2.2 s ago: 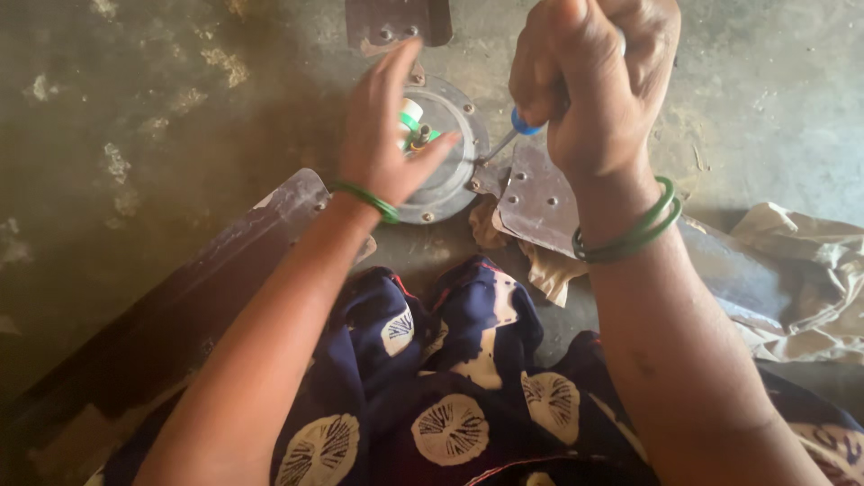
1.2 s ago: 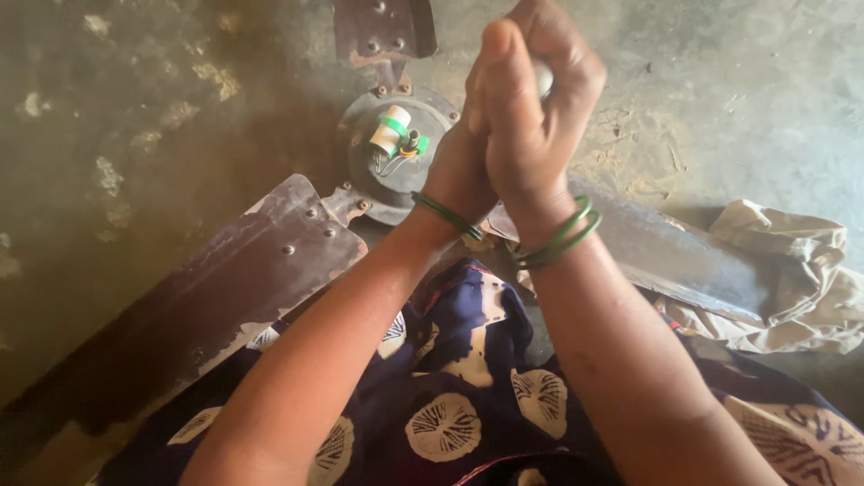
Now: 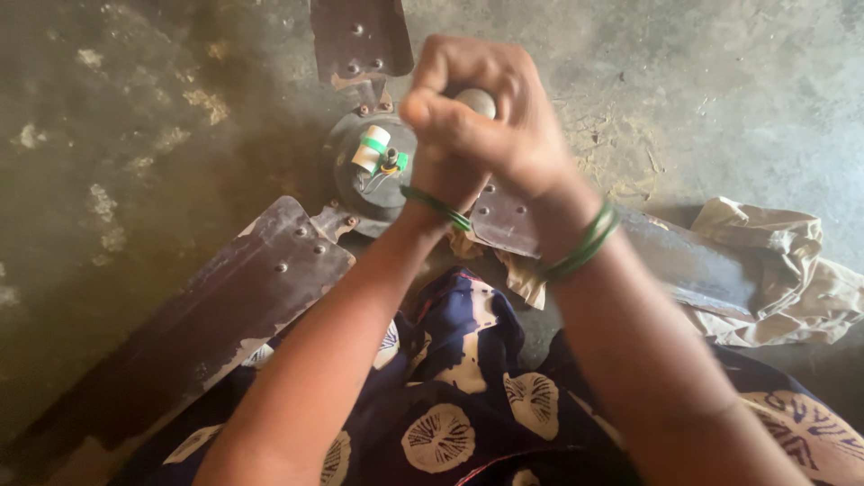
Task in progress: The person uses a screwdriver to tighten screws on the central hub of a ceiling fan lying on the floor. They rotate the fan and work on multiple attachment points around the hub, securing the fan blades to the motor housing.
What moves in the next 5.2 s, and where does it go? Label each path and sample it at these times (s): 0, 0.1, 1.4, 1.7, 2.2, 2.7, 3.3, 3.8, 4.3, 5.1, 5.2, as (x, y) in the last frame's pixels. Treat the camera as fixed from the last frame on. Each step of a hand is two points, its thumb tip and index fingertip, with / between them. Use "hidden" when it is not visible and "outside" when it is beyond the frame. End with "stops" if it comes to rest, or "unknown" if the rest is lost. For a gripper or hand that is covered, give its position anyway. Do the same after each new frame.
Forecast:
blue-handled screwdriver: (474, 108) (488, 105) (486, 70) (503, 90) (488, 91) (493, 108) (483, 102) (480, 101) (486, 90) (490, 92) (468, 91)
left hand: (512, 120)/(502, 105) (514, 121)/(509, 101) (521, 112)/(494, 66) (522, 100)/(511, 61) (524, 109)/(523, 82) (519, 99)/(513, 80) (518, 125)/(520, 81) (507, 104)/(491, 64) (502, 110)/(487, 83) (497, 110)/(472, 75) (495, 104)/(476, 74)
right hand: (414, 109)/(432, 122) (436, 123)/(447, 132) (424, 56)/(449, 65) (457, 12)/(451, 38) (426, 48)/(429, 61) (439, 29)/(437, 44) (444, 43)/(438, 58) (432, 32)/(430, 73) (455, 22)/(455, 88) (439, 43)/(439, 86) (411, 70)/(412, 77)

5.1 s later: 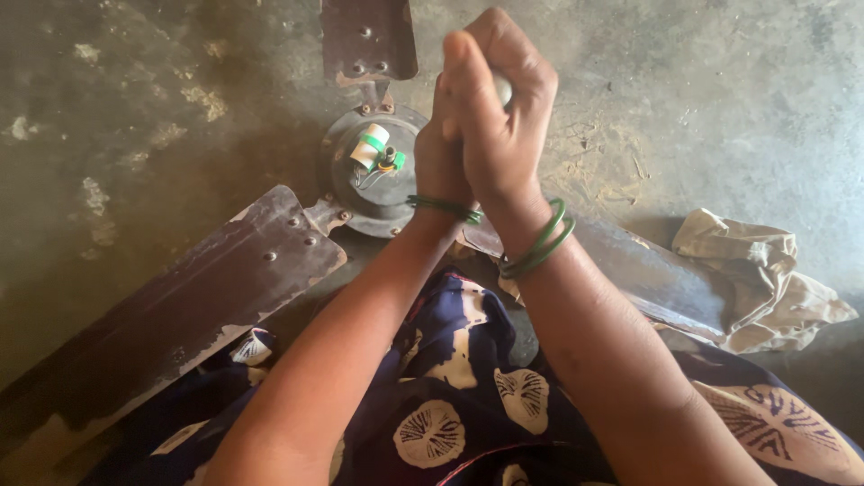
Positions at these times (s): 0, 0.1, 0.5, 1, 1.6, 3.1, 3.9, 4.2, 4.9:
blue-handled screwdriver: (497, 94) (476, 93) (506, 75) (505, 83) (506, 89) (460, 90) (465, 100) (440, 95) (431, 97)
left hand: (500, 114)/(477, 78) (499, 107)/(482, 77) (514, 115)/(508, 89) (518, 123)/(517, 96) (515, 127)/(509, 98) (486, 108)/(483, 77) (457, 83)/(493, 75) (481, 103)/(490, 87) (455, 97)/(467, 70)
right hand: (454, 44)/(450, 86) (426, 68)/(425, 77) (445, 52)/(452, 70) (448, 74)/(451, 78) (464, 52)/(464, 64) (458, 83)/(444, 81) (457, 53)/(447, 65) (421, 94)/(416, 80) (419, 68)/(422, 72)

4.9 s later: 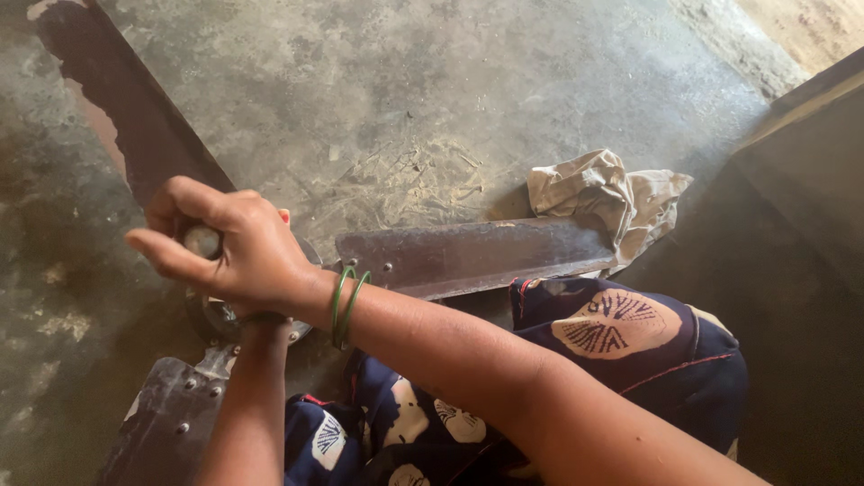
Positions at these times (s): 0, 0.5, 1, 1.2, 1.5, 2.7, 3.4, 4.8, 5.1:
blue-handled screwdriver: (204, 243) (222, 223) (230, 227) (247, 226) (249, 227) (280, 261) (264, 270) (253, 274) (255, 275)
left hand: (245, 223)/(252, 194) (258, 214)/(260, 185) (275, 204)/(286, 183) (244, 205)/(267, 181) (242, 222)/(267, 201) (315, 245)/(305, 231) (297, 255)/(290, 243) (291, 254)/(278, 250) (293, 254)/(277, 251)
right hand: (132, 251)/(157, 243) (150, 221)/(180, 240) (161, 246)/(178, 251) (172, 207)/(192, 233) (179, 194)/(187, 210) (204, 217)/(223, 235) (177, 220)/(202, 242) (144, 242)/(184, 256) (147, 244)/(185, 257)

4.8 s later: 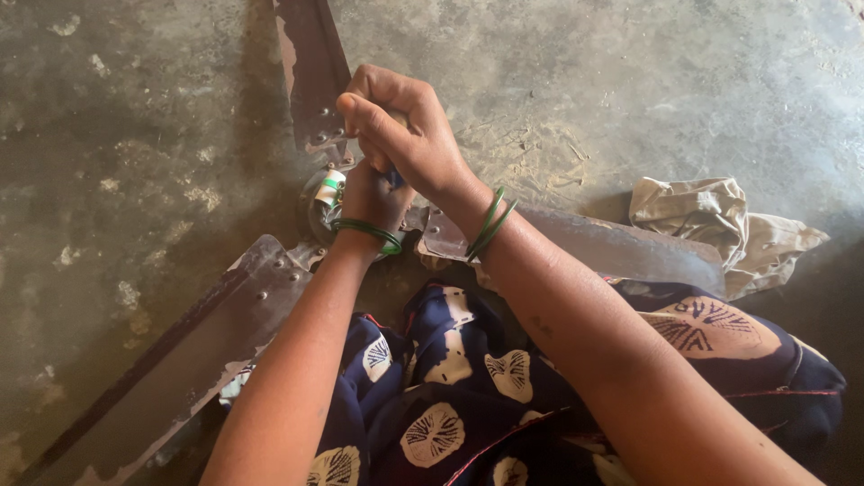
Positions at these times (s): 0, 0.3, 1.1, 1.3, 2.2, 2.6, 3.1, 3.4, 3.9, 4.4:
blue-handled screwdriver: (393, 173) (394, 174) (389, 174) (390, 174) (392, 179) (393, 191) (365, 159) stops
left hand: (416, 172)/(405, 166) (418, 173)/(403, 167) (414, 171)/(398, 162) (413, 169)/(398, 162) (418, 174)/(404, 171) (408, 183)/(401, 169) (415, 177)/(410, 149) (419, 172)/(412, 152) (411, 166)/(416, 156) (421, 175)/(425, 164)
right hand: (345, 102)/(363, 128) (346, 105)/(364, 129) (337, 104)/(352, 131) (336, 103)/(352, 130) (344, 105)/(355, 133) (349, 129)/(359, 156) (331, 140)/(329, 149) (333, 145)/(333, 145) (334, 138)/(336, 149) (333, 142)/(345, 167)

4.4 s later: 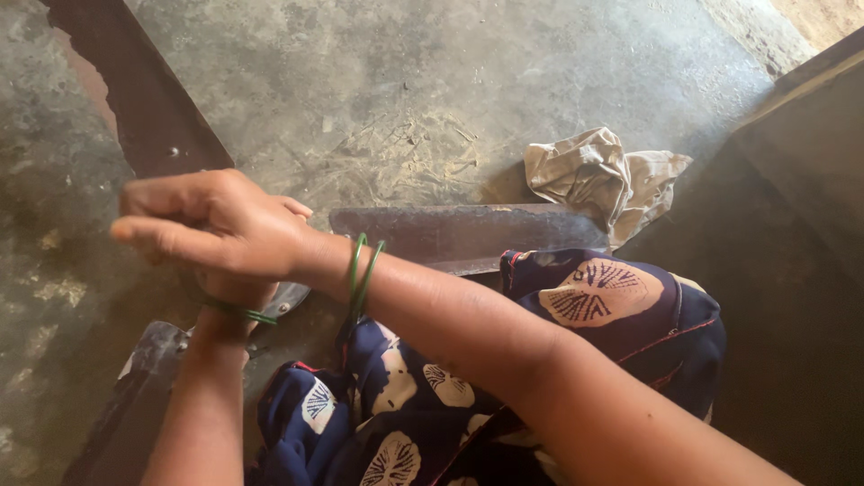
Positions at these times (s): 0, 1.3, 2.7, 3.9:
blue-handled screwdriver: (203, 227) (219, 222) (227, 217) (242, 236)
left hand: (287, 219)/(290, 205) (295, 209)/(289, 185) (280, 210)/(261, 189) (293, 214)/(275, 196)
right hand: (124, 237)/(163, 253) (136, 216)/(165, 245) (137, 219)/(180, 247) (99, 195)/(151, 228)

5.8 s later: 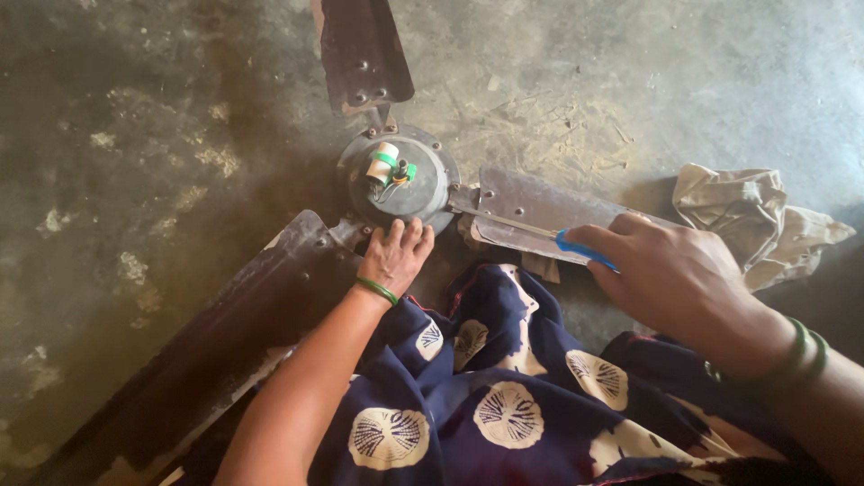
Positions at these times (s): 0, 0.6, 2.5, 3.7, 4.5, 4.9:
blue-handled screwdriver: (567, 240) (536, 186) (527, 52) (504, 39) (495, 48) (494, 53)
three-blade brown ceiling fan: (400, 180) (389, 139) (425, 106) stops
left hand: (414, 249)/(427, 225) (420, 184)/(429, 160) (469, 44)/(487, 24) (500, 56)/(504, 46) (497, 67)/(489, 44) (497, 71)/(490, 47)
right hand: (583, 267)/(564, 234) (549, 204)/(535, 181) (531, 42)/(541, 27) (521, 28)/outside (505, 35)/outside (504, 39)/outside

